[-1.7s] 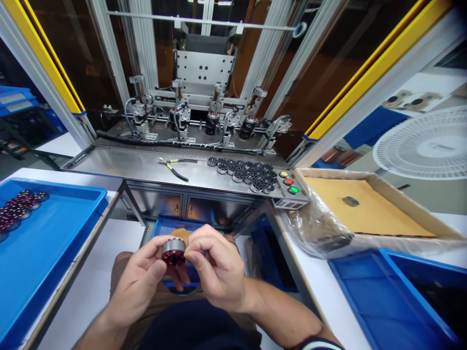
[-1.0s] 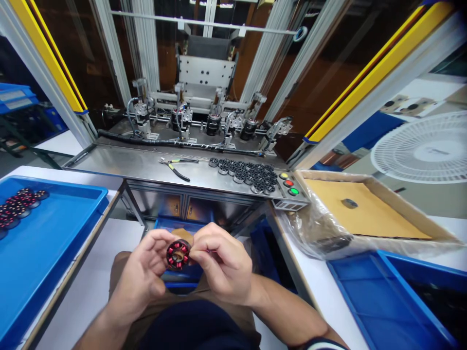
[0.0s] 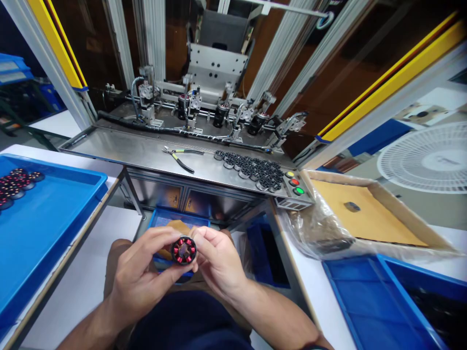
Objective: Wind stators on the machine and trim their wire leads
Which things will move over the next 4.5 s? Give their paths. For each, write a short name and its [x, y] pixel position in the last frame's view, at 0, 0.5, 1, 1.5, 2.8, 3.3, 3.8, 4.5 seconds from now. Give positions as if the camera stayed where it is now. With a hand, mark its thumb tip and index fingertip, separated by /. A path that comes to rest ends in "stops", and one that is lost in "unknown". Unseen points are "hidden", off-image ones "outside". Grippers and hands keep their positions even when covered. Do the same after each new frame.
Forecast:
stator wound with red wire: [184, 251] [181, 252] [184, 256] [187, 256] [188, 257] [189, 251] [197, 241] [183, 224]
left hand: [180, 261]/[179, 237] [175, 266]/[178, 243] [180, 259]/[192, 255] [183, 260]/[188, 245] [165, 258]/[182, 228] [178, 264]/[170, 234] [194, 253]/[198, 234] [187, 240]/[182, 220]
right hand: [195, 235]/[194, 250] [193, 236]/[193, 251] [202, 269]/[197, 269] [197, 276]/[196, 246] [208, 248]/[204, 256] [215, 241]/[211, 249] [218, 238]/[215, 245] [207, 239]/[208, 252]

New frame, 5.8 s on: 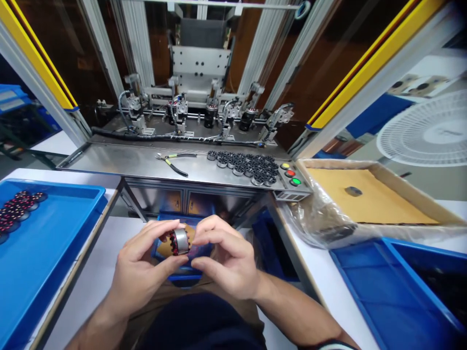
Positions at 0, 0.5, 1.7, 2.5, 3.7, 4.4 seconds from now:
stator wound with red wire: [180, 241] [178, 244] [179, 248] [111, 244] [150, 242] [153, 245]
green and black cutting pliers: [172, 160] [172, 160] [172, 160] [170, 163] [192, 275] [183, 274]
left hand: [181, 256]/[178, 225] [180, 258]/[178, 230] [170, 254]/[182, 238] [120, 253]/[103, 231] [152, 252]/[149, 242] [153, 256]/[153, 244]
right hand: [193, 264]/[191, 250] [191, 256]/[193, 260] [192, 277]/[197, 247] [167, 175]/[168, 157] [197, 305]/[182, 262] [190, 292]/[170, 259]

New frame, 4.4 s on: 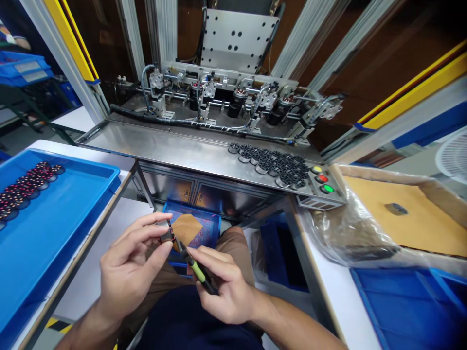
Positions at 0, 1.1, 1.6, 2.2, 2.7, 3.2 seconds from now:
stator wound with red wire: [167, 234] [170, 247] [177, 251] [171, 245] stops
green and black cutting pliers: [196, 269] [196, 266] [197, 265] [211, 249] [211, 283] [209, 281]
left hand: [166, 245]/[168, 234] [168, 258]/[169, 237] [169, 263]/[172, 244] [167, 254]/[170, 236] [161, 250]/[169, 237] [158, 254]/[158, 238]
right hand: [199, 287]/[184, 251] [204, 288]/[188, 247] [203, 284]/[187, 248] [215, 276]/[202, 236] [228, 340]/[196, 271] [220, 334]/[190, 265]

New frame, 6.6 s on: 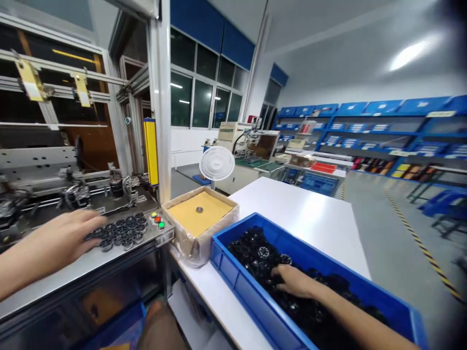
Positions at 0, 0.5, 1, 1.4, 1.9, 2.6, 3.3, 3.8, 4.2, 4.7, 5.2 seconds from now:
bare steel stator core: [199, 209] [200, 205] [202, 209] [202, 271] [228, 297] [214, 297] [218, 299] [214, 297] [216, 292] [200, 301] [199, 295]
black plastic end cap: hidden hidden hidden [234, 266] [244, 295] [237, 300] [236, 299] [230, 302] [227, 297] [195, 301] [194, 293]
right hand: [280, 285]/[272, 277] [296, 285]/[280, 278] [272, 267]/[265, 267] [240, 262]/[235, 258] [248, 299]/[242, 285] [245, 310]/[239, 290] [241, 312]/[238, 289] [232, 312]/[234, 292] [233, 271]/[232, 257] [264, 258]/[266, 254] [241, 260]/[239, 254]

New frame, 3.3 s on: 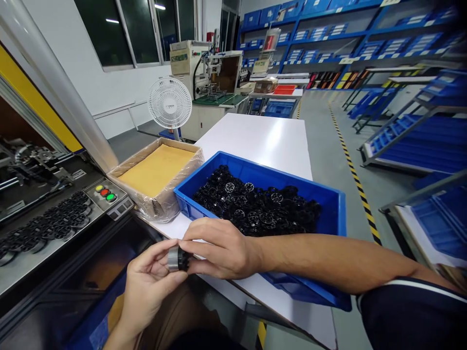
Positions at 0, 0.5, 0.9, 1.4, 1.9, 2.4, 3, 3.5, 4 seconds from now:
bare steel stator core: [174, 259] [174, 256] [177, 249] [160, 265] [155, 262] [174, 261] [173, 267] [153, 264] outside
black plastic end cap: [183, 259] [182, 260] [182, 253] [147, 273] [141, 269] [163, 266] [163, 270] hidden hidden
black plastic end cap: hidden hidden hidden hidden [212, 210] [177, 261] [179, 268] [156, 264] outside
left hand: [187, 271]/[177, 240] [186, 266]/[178, 237] [178, 256]/[179, 237] [164, 272]/[163, 253] [162, 272]/[154, 244] [184, 271]/[174, 243] [186, 284]/[181, 249] [150, 275]/[153, 246] outside
right hand: [188, 272]/[182, 250] [182, 272]/[183, 250] [194, 221]/[192, 208] [228, 195]/[230, 191] [198, 210]/[196, 204] [184, 265]/[171, 254] [186, 275]/[176, 265] [186, 271]/[176, 257] [157, 199]/[152, 190]

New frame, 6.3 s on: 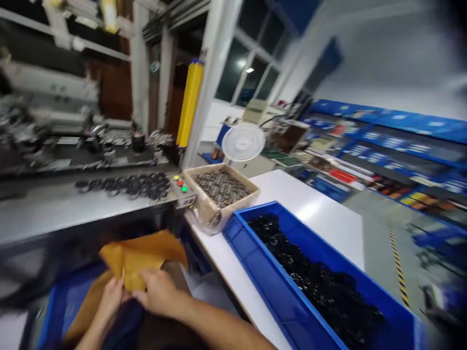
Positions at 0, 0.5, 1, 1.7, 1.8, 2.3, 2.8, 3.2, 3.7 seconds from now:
yellow paper sheet: [142, 259] [101, 289] [116, 286] [153, 274] stops
bare steel stator core: hidden hidden hidden hidden hidden [227, 192] [248, 257] [263, 268] [252, 266]
black plastic end cap: hidden hidden hidden hidden hidden hidden [272, 267] [278, 274] [267, 272]
left hand: [132, 268]/[133, 276] [97, 290]/[92, 292] [141, 268]/[138, 271] [227, 198]/[225, 192] [226, 200]/[223, 194] [235, 197]/[232, 192] [256, 274]/[253, 244] [272, 290]/[270, 257] [263, 284]/[254, 254]
right hand: [135, 294]/[139, 280] [193, 305]/[189, 290] [298, 259]/[294, 252] [300, 262]/[293, 266] [297, 263]/[292, 265] [282, 248]/[279, 251] [269, 275]/[272, 257] [275, 284]/[279, 267] [276, 281]/[272, 263]

